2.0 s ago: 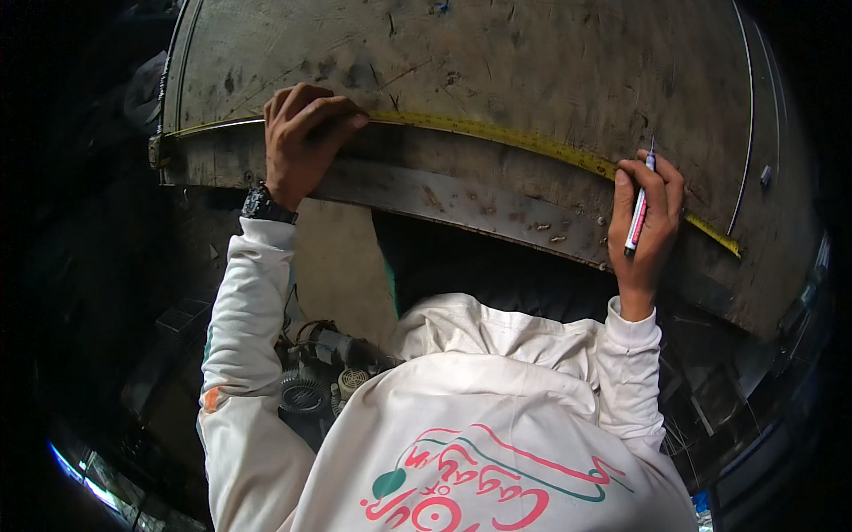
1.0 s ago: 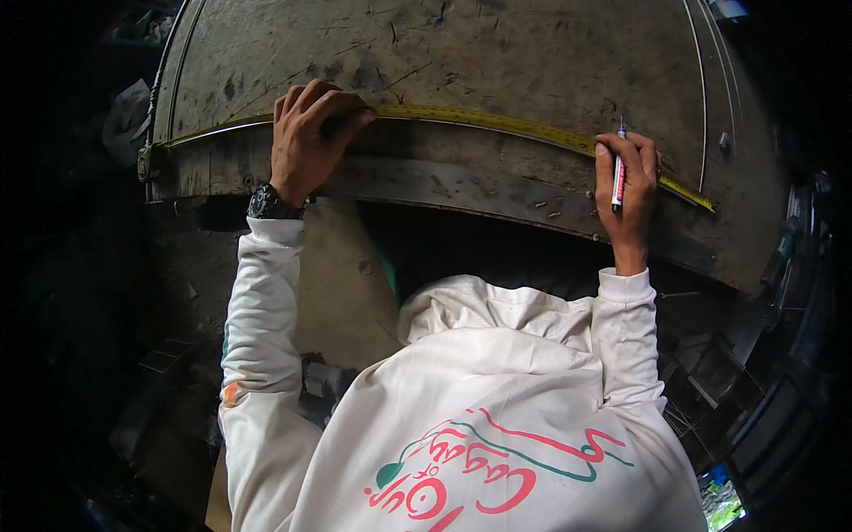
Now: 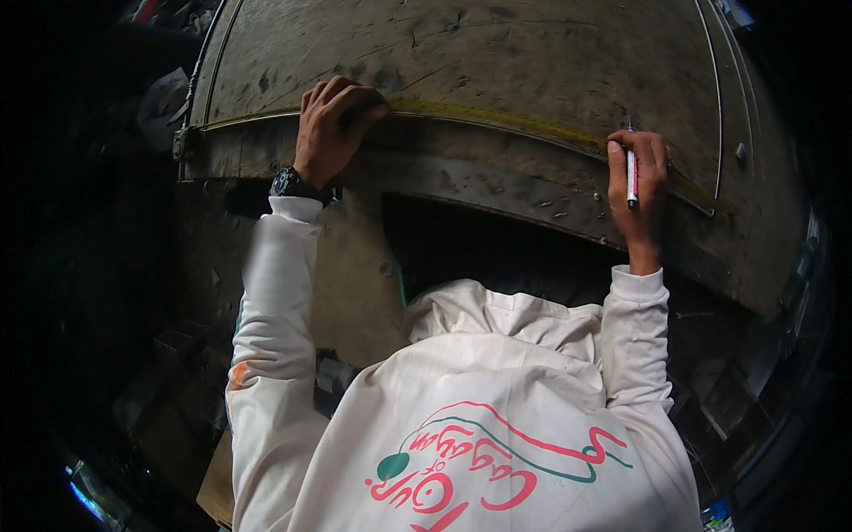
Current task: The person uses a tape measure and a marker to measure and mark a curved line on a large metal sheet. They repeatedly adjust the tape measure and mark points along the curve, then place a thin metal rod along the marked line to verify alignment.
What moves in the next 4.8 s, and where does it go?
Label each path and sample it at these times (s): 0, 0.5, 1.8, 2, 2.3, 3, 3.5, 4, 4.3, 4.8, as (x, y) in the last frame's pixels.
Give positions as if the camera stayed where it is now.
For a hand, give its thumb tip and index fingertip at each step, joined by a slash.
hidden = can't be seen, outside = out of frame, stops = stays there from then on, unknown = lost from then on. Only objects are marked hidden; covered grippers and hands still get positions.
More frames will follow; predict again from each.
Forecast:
white marker pen: (631, 169) (633, 171) (616, 168) (616, 168) (617, 167) (616, 168) (613, 164) (611, 165) (614, 163) (636, 170)
left hand: (379, 109)/(375, 99) (381, 106)/(375, 100) (361, 108)/(355, 102) (360, 110)/(354, 103) (360, 109)/(355, 102) (360, 110)/(354, 104) (360, 111)/(354, 103) (360, 110)/(353, 103) (363, 109)/(356, 103) (380, 108)/(374, 101)
right hand: (614, 145)/(613, 140) (614, 149)/(613, 144) (592, 143)/(594, 137) (591, 144)/(594, 138) (593, 143)/(594, 138) (593, 143)/(593, 138) (590, 141)/(591, 137) (589, 143)/(591, 138) (595, 141)/(595, 137) (613, 147)/(615, 144)

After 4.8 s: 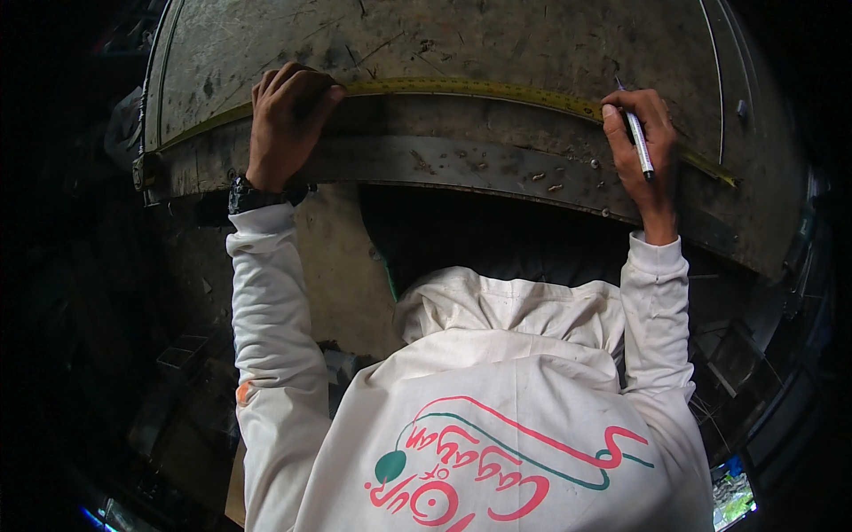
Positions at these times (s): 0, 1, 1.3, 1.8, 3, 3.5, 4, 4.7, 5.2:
yellow tape measure: (447, 86) (443, 92) (444, 89) (440, 92) (414, 90) (427, 86) (435, 87) (438, 86) (424, 85)
thin metal rod: (447, 94) (443, 100) (444, 96) (440, 99) (415, 96) (428, 94) (436, 95) (439, 94) (425, 93)

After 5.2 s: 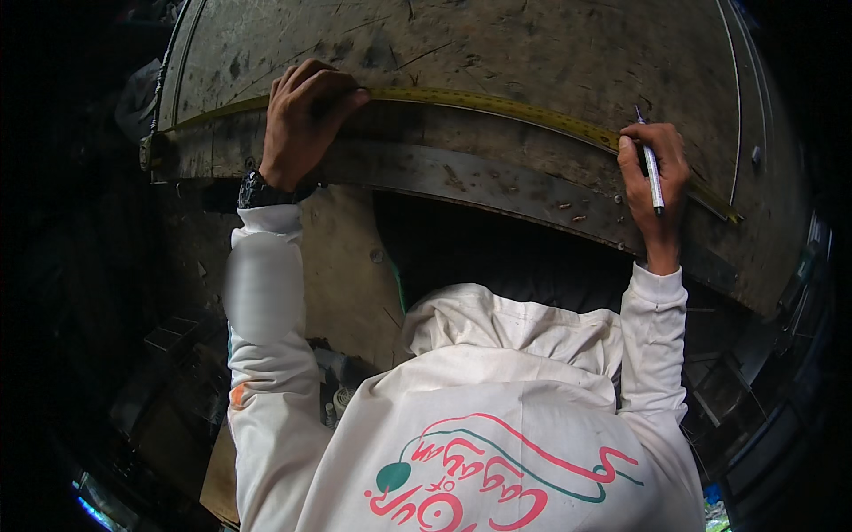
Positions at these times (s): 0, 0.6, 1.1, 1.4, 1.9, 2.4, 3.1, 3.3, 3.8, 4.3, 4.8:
yellow tape measure: (453, 97) (452, 99) (451, 98) (451, 97) (449, 97) (456, 101) (469, 104) (472, 106) stops
white marker pen: (651, 168) (654, 169) (654, 170) (655, 170) (657, 169) (662, 174) (587, 188) (617, 189) (604, 185) (601, 184) (613, 189)
thin metal rod: (453, 105) (452, 106) (452, 106) (451, 105) (450, 105) (456, 107) (468, 111) (471, 113) stops
right hand: (626, 141)/(629, 136) (628, 143)/(631, 136) (629, 142)/(633, 137) (629, 142)/(633, 137) (631, 141)/(634, 135) (634, 148)/(638, 134) (556, 172)/(567, 159) (581, 168)/(591, 160) (569, 167)/(575, 155) (564, 167)/(571, 152) (579, 166)/(587, 152)

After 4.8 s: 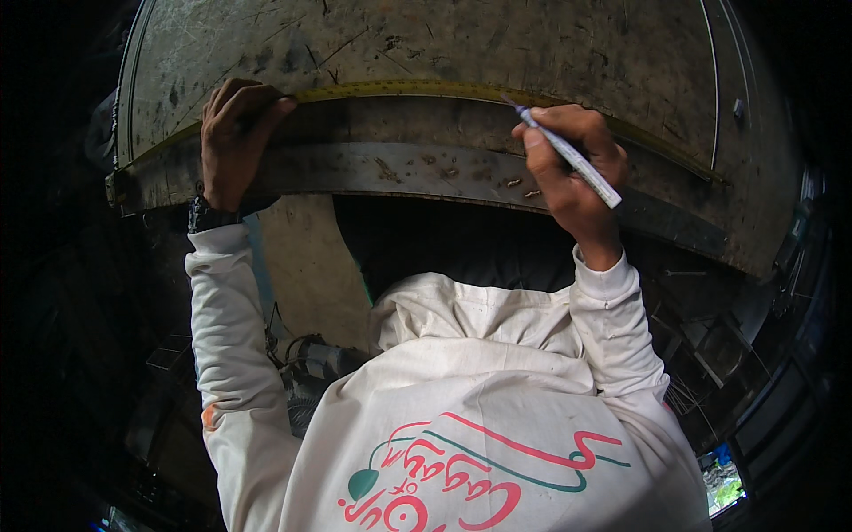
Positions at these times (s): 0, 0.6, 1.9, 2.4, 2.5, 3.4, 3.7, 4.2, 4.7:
white marker pen: (568, 156) (554, 152) (590, 130) (579, 127) (565, 124) (644, 135) (642, 137) stops
left hand: (287, 103)/(274, 94) (288, 102)/(276, 93) (279, 100)/(274, 92) (271, 95)/(262, 88) (264, 94)/(253, 86) (302, 97)/(291, 88) (296, 94)/(287, 86) stops
right hand: (526, 134)/(533, 118) (509, 136)/(515, 120) (556, 100)/(558, 88) (540, 100)/(543, 86) (525, 98)/(526, 85) (605, 111)/(613, 99) (601, 112)/(609, 100) stops

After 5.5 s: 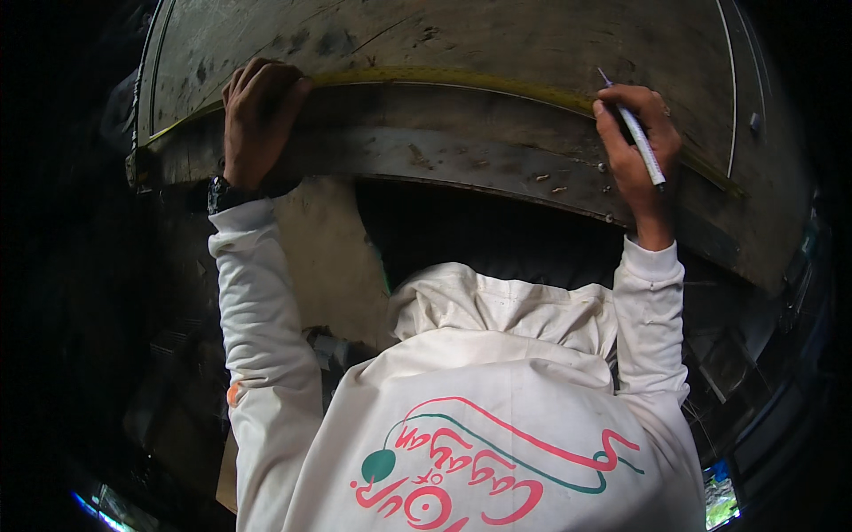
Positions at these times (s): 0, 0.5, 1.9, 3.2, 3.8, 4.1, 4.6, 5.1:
yellow tape measure: (437, 76) (415, 78) (442, 79) (459, 80) stops
white marker pen: (636, 133) (631, 135) (627, 139) (625, 139) (628, 138) (629, 143) (646, 172) (616, 172)
thin metal rod: (437, 84) (416, 85) (441, 87) (458, 88) stops
left hand: (305, 85)/(298, 78) (298, 88)/(288, 80) (300, 90)/(290, 82) (302, 89)/(297, 77) (322, 87)/(319, 77) stops
right hand: (599, 107)/(605, 94) (590, 108)/(597, 97) (593, 111)/(598, 97) (591, 116)/(598, 99) (590, 114)/(597, 97) (592, 115)/(600, 100) (605, 135)/(617, 120) (580, 144)/(590, 139)

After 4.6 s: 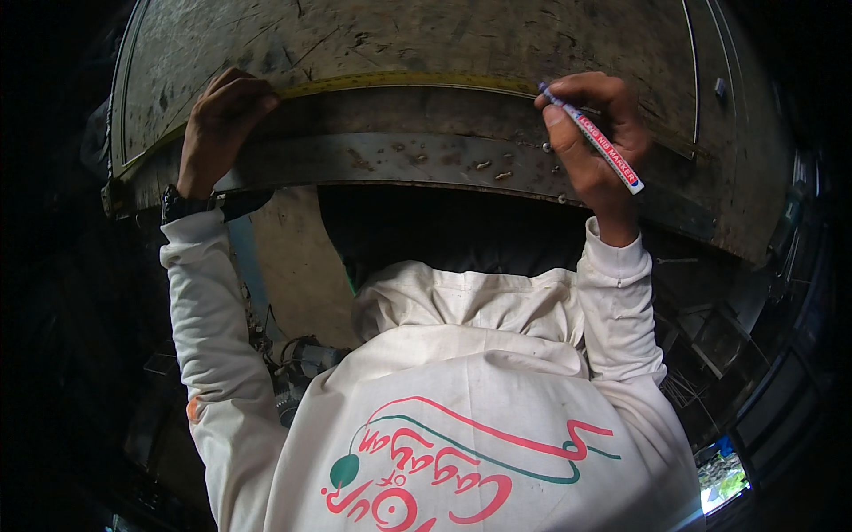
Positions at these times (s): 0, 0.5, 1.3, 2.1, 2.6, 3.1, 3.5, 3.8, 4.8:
yellow tape measure: (402, 78) (404, 80) (405, 79) (413, 84) (423, 80) (423, 80) (419, 81) (417, 80) (432, 76)
white marker pen: (595, 138) (564, 144) (553, 142) (578, 148) (602, 151) (604, 152) (597, 151) (595, 151) (733, 191)
thin metal rod: (402, 86) (404, 88) (405, 87) (412, 92) (423, 88) (422, 88) (418, 89) stops
right hand: (545, 106)/(555, 89) (522, 121)/(529, 113) (512, 117)/(523, 113) (530, 123)/(538, 114) (562, 127)/(572, 120) (563, 126)/(572, 122) (556, 125)/(564, 123) (555, 126)/(563, 124) (711, 161)/(714, 151)

